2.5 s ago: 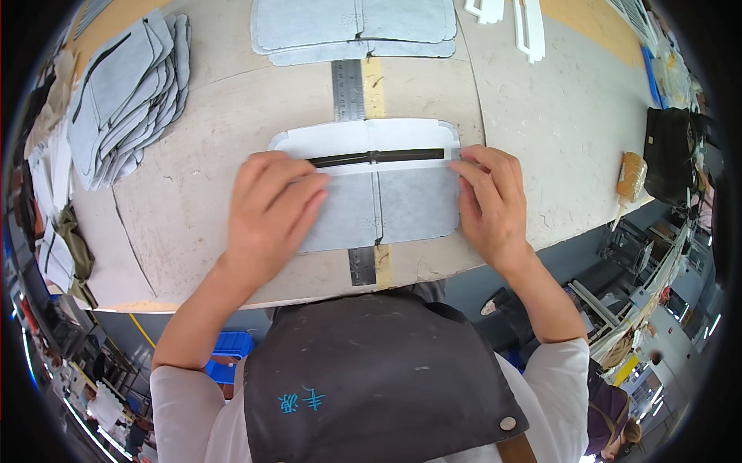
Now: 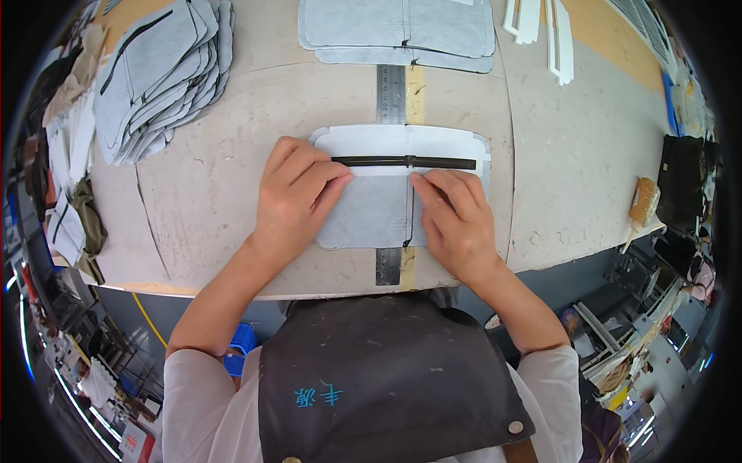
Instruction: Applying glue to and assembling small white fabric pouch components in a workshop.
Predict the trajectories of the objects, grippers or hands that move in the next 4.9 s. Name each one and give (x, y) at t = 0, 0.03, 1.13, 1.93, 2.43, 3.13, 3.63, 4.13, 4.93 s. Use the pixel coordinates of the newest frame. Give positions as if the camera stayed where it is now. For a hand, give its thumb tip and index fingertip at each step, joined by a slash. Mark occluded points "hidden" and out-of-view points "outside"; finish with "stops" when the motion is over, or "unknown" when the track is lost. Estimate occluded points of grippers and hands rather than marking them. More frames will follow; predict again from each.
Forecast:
left hand: (340, 178)/(340, 172) (340, 178)/(340, 172) (333, 215)/(352, 183) (392, 155)/(402, 127) (392, 147)/(399, 140) (406, 145)/(402, 137) (416, 130)/(400, 132) (411, 123)/(397, 121) (392, 124)/(383, 116)
right hand: (433, 205)/(418, 179) (433, 205)/(418, 179) (455, 217)/(445, 185) (441, 127)/(434, 113) (423, 127)/(422, 119) (460, 171)/(461, 159) (453, 191)/(451, 172) (453, 194)/(450, 172) (455, 194)/(445, 162)

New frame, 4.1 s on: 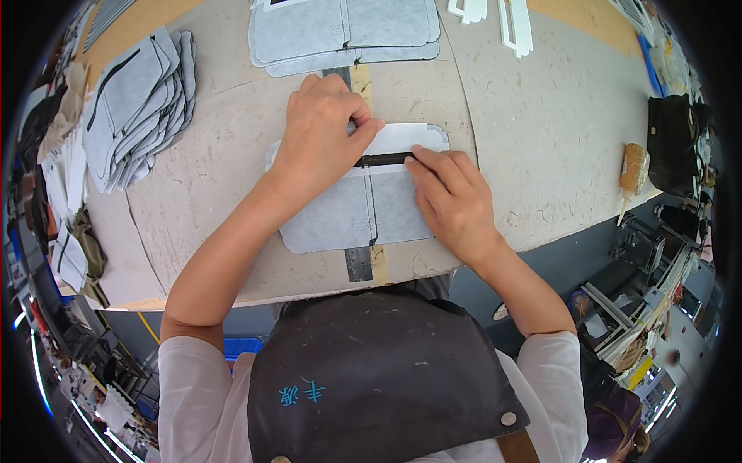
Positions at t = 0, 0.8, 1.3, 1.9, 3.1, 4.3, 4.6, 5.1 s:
left hand: (371, 121)/(357, 121) (352, 125)/(342, 119) (356, 133)/(344, 131) (353, 126)/(343, 125) (353, 203)/(361, 142) (278, 229)/(289, 185) (277, 226)/(291, 187) (346, 155)/(352, 119)
right hand: (424, 185)/(415, 163) (425, 184)/(409, 154) (394, 188)/(375, 166) (392, 187)/(375, 164) (398, 179)/(377, 142) (448, 199)/(441, 149) (454, 200)/(443, 153) (465, 162)/(458, 129)

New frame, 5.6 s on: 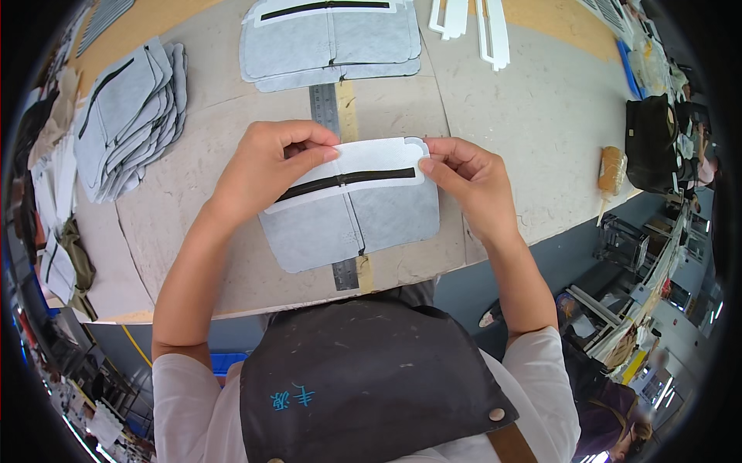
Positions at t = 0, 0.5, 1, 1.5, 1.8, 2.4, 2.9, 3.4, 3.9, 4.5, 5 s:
grey fabric pouch panel with white slotted facing: (350, 199) (354, 200) (363, 194) (366, 189) (364, 185) (336, 23) stops
stack of white slotted fabric pieces: (450, 16) (450, 16) (450, 16) (450, 16) (450, 16) outside (444, 17) (503, 115) (497, 134) (527, 147) (520, 155)
white slotted fabric piece: hidden hidden hidden hidden hidden hidden hidden hidden (601, 167) (530, 146) (530, 155)
left hand: (330, 153)/(329, 151) (269, 175)/(270, 175) (267, 174)/(272, 176) (273, 168)/(279, 172) (279, 169)/(280, 164) (244, 1)/outside (429, 55)/(422, 52) (496, 140)/(480, 129) (492, 152)/(477, 152) (526, 199)/(518, 187) (510, 201)/(504, 193)
right hand: (422, 164)/(413, 148) (426, 164)/(422, 148) (447, 156)/(443, 146) (449, 154)/(448, 145) (449, 153)/(445, 143) (468, 4)/(470, 7) (432, 34)/(438, 44) (497, 166)/(489, 178) (589, 195)/(577, 199) (514, 202)/(509, 211) (512, 206)/(506, 209)

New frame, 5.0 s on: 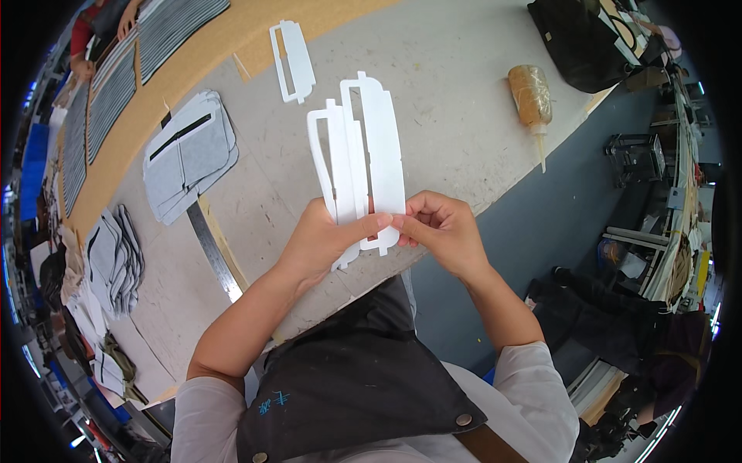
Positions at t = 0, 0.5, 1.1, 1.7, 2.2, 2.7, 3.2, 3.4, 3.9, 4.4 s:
stack of white slotted fabric pieces: (340, 174) (322, 175) (244, 198) (341, 185) (324, 186) (304, 172) (309, 88) (386, 210) (271, 176) (368, 125)
white slotted fabric piece: (380, 156) (385, 188) (465, 112) (443, 135) stops
white slotted fabric piece: hidden hidden hidden (424, 145) (396, 150) stops
white slotted fabric piece: hidden hidden hidden hidden hidden (474, 114) (461, 164) (393, 146) (448, 186) (435, 181)
left hand: (382, 216)/(383, 208) (372, 217)/(367, 208) (280, 198)/(276, 193) (380, 192)/(383, 194) (365, 190)/(361, 187) (337, 196)/(338, 197) (351, 146)/(354, 127) (391, 191)/(406, 181) (286, 162)/(289, 164) (349, 159)/(336, 145)
right hand: (393, 218)/(395, 221) (402, 208)/(399, 215) (493, 151)/(493, 158) (436, 168)/(438, 180) (376, 230)/(386, 233) (560, 116)/(543, 115) (526, 106)/(496, 105) (451, 126)/(416, 134) (471, 175)/(445, 180) (462, 211)/(463, 216)

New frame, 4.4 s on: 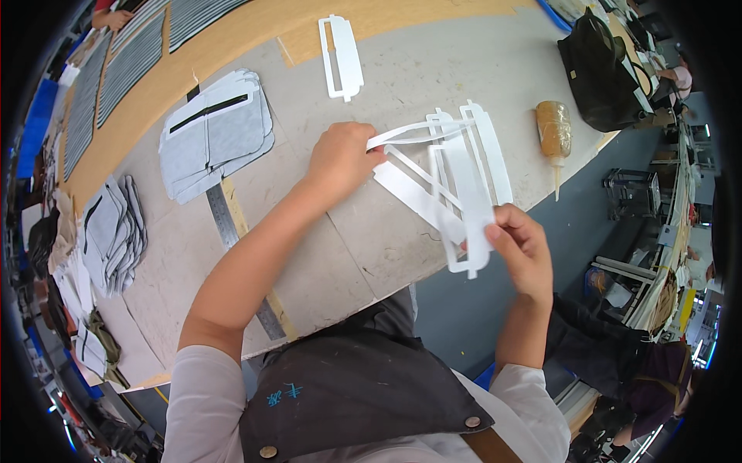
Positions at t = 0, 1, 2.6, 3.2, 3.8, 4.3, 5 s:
stack of white slotted fabric pieces: (408, 134) (246, 16) (369, 213) (370, 222) (327, 84) (337, 81) (337, 81)
white slotted fabric piece: (466, 197) (490, 163) (406, 187) stops
white slotted fabric piece: hidden hidden (405, 148) (409, 153) (644, 199) (374, 226) (374, 226)
white slotted fabric piece: (415, 191) (349, 49) (324, 91) (324, 91) (324, 91) hidden hidden
left hand: (382, 163)/(370, 148) (265, 41)/(264, 42) (356, 183)/(385, 189) (373, 200)/(380, 194) (308, 92)/(312, 93) (359, 224)/(372, 180) (358, 201)/(363, 166)
right hand: (488, 228)/(488, 233) (497, 226)/(492, 231) (390, 217)/(390, 216) (397, 210)/(398, 208) (599, 212)/(596, 223) (422, 223)/(429, 217) (449, 213)/(446, 192)

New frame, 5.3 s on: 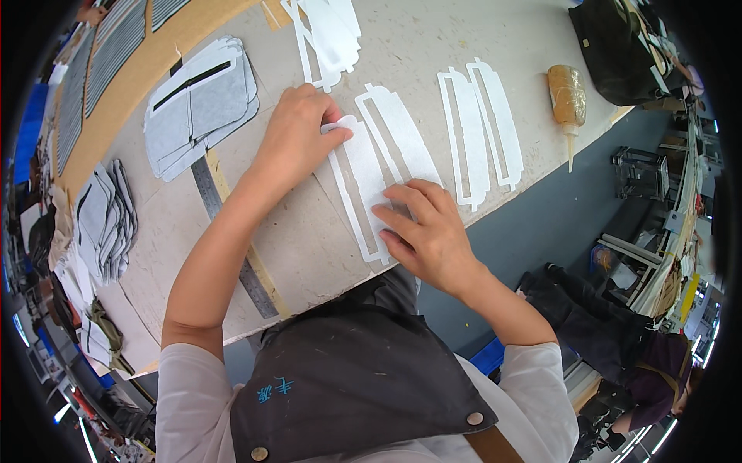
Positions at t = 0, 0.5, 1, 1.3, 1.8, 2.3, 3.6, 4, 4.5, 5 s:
white slotted fabric piece: (466, 137) (466, 137) (466, 137) (455, 98) (464, 150) stops
amber glue squeeze bottle: (567, 97) (567, 97) (567, 97) (567, 97) (567, 97) (567, 97) (441, 43) (417, 43) (413, 39) (424, 59)
left hand: (342, 133)/(330, 118) (331, 124)/(326, 100) (422, 104)/(427, 82) (439, 82)/(429, 72) (432, 66)/(437, 45) (454, 102)/(446, 58) (325, 168)/(326, 142) stops
right hand: (394, 233)/(383, 211) (442, 195)/(431, 165) (437, 155)/(438, 113) (444, 157)/(438, 115) (462, 147)/(459, 103) (468, 106)/(465, 69) (458, 33)/(446, 22) (422, 33)/(423, 27) (415, 35)/(420, 22) (423, 54)/(425, 40)

